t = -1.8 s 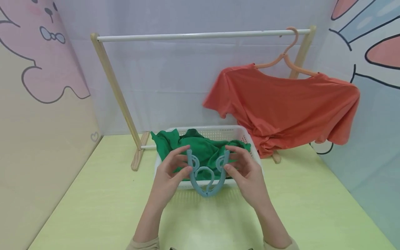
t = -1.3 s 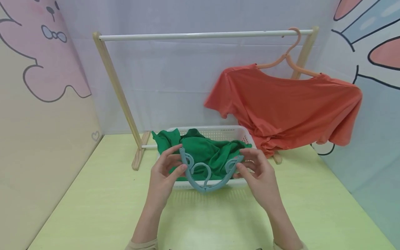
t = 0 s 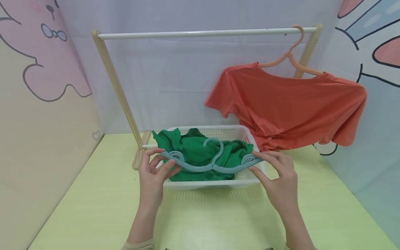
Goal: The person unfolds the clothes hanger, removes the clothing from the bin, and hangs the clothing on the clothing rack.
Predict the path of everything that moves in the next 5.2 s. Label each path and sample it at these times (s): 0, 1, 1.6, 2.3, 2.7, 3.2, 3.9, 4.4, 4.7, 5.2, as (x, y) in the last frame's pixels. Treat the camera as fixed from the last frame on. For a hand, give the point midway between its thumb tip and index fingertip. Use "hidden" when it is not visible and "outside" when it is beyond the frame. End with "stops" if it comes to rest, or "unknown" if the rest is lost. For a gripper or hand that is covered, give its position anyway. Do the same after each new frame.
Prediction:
blue folding clothes hanger: (212, 166) (216, 149) (210, 154) (210, 159) (209, 158) (212, 162) (210, 164) (202, 161) (195, 158) (193, 153)
left hand: (168, 156) (183, 164) (186, 171) (189, 173) (188, 172) (190, 175) (187, 177) (179, 173) (172, 171) (171, 168)
right hand: (251, 161) (251, 160) (244, 164) (237, 167) (240, 165) (243, 161) (253, 154) (258, 153) (261, 154) (271, 157)

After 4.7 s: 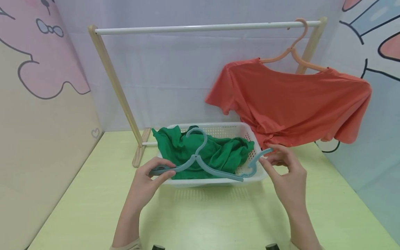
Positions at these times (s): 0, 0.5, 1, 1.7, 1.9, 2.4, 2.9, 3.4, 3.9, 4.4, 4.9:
blue folding clothes hanger: (196, 157) (194, 151) (197, 153) (194, 150) (193, 151) (198, 152) (200, 153) (202, 154) (206, 152) (205, 155) (209, 149)
left hand: (172, 170) (172, 166) (175, 168) (172, 166) (173, 167) (178, 169) (179, 169) (173, 165) (158, 157) (157, 153) (144, 151)
right hand: (263, 152) (273, 156) (264, 161) (261, 166) (260, 166) (248, 163) (244, 168) (246, 167) (251, 166) (250, 168) (254, 166)

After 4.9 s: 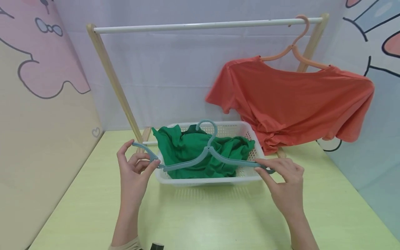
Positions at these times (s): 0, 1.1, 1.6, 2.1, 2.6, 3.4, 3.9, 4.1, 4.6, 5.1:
blue folding clothes hanger: (209, 149) (213, 146) (215, 146) (215, 146) (215, 157) (223, 150) (245, 135) (254, 130) (251, 129) (248, 132)
left hand: (144, 151) (155, 160) (160, 166) (160, 167) (158, 171) (163, 164) (160, 143) (169, 145) (180, 172) (174, 167)
right hand: (254, 166) (258, 163) (260, 164) (257, 167) (255, 186) (264, 181) (284, 176) (290, 174) (286, 174) (284, 175)

